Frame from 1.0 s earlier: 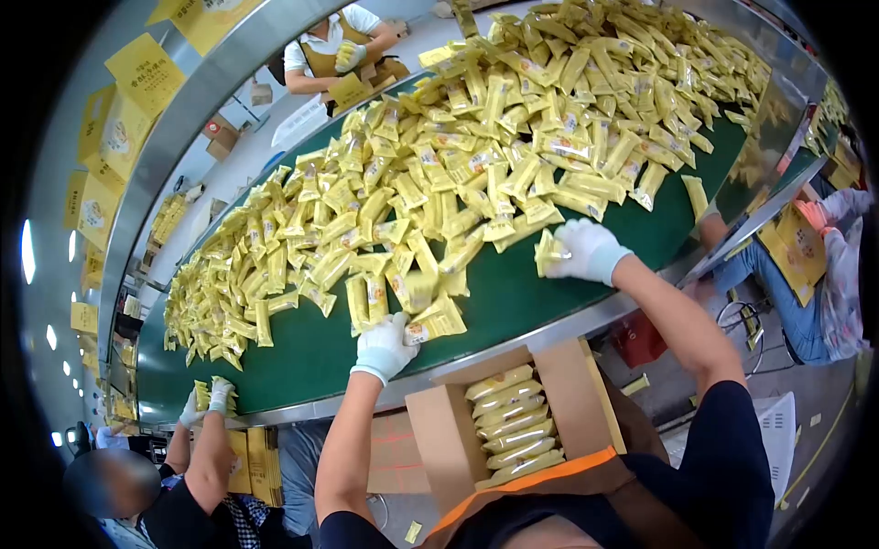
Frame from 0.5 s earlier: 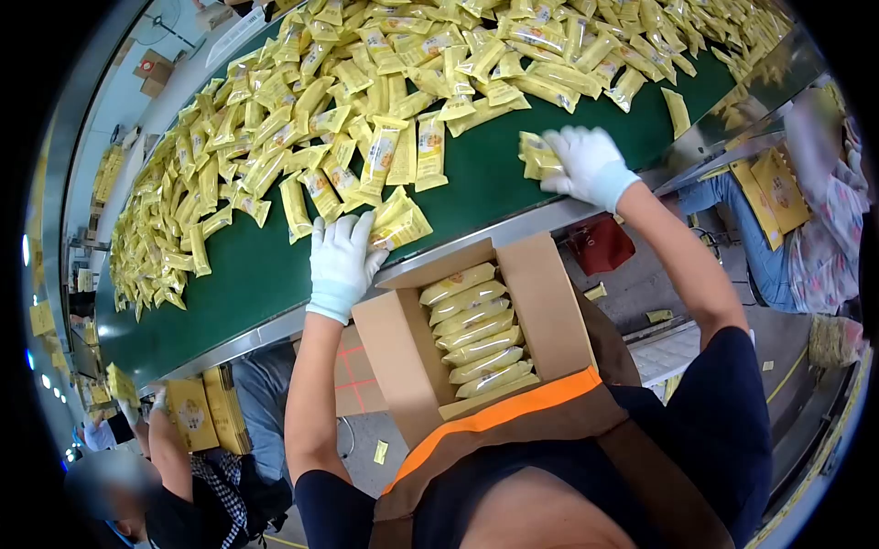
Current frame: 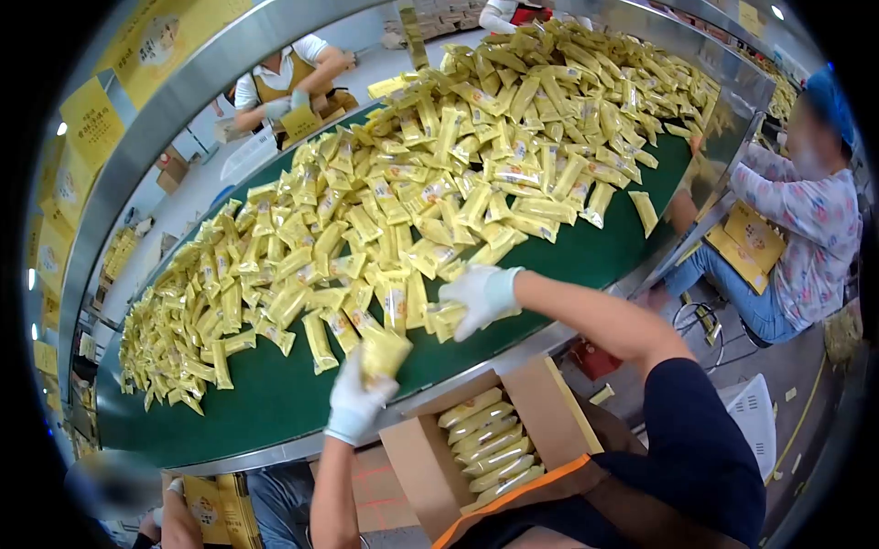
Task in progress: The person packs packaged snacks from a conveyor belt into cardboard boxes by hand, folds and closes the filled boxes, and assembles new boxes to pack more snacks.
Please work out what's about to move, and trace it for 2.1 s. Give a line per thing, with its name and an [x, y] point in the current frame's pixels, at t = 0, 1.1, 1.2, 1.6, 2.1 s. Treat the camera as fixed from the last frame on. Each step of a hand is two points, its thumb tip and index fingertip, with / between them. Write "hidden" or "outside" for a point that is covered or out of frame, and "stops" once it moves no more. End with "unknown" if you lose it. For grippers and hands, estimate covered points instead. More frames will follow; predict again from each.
bunch of yellow snack packets: [383, 354] [396, 359] [397, 362] [359, 334] [393, 354]
bunch of yellow snack packets: [446, 318] [506, 301] [507, 297] [495, 278] [499, 292]
left hand: [388, 378]/[365, 342] [405, 391]/[375, 351] [406, 392]/[373, 350] [379, 359]/[338, 325] [395, 385]/[368, 335]
right hand: [455, 337]/[446, 299] [522, 329]/[507, 281] [521, 322]/[504, 276] [512, 305]/[501, 271] [515, 313]/[498, 260]

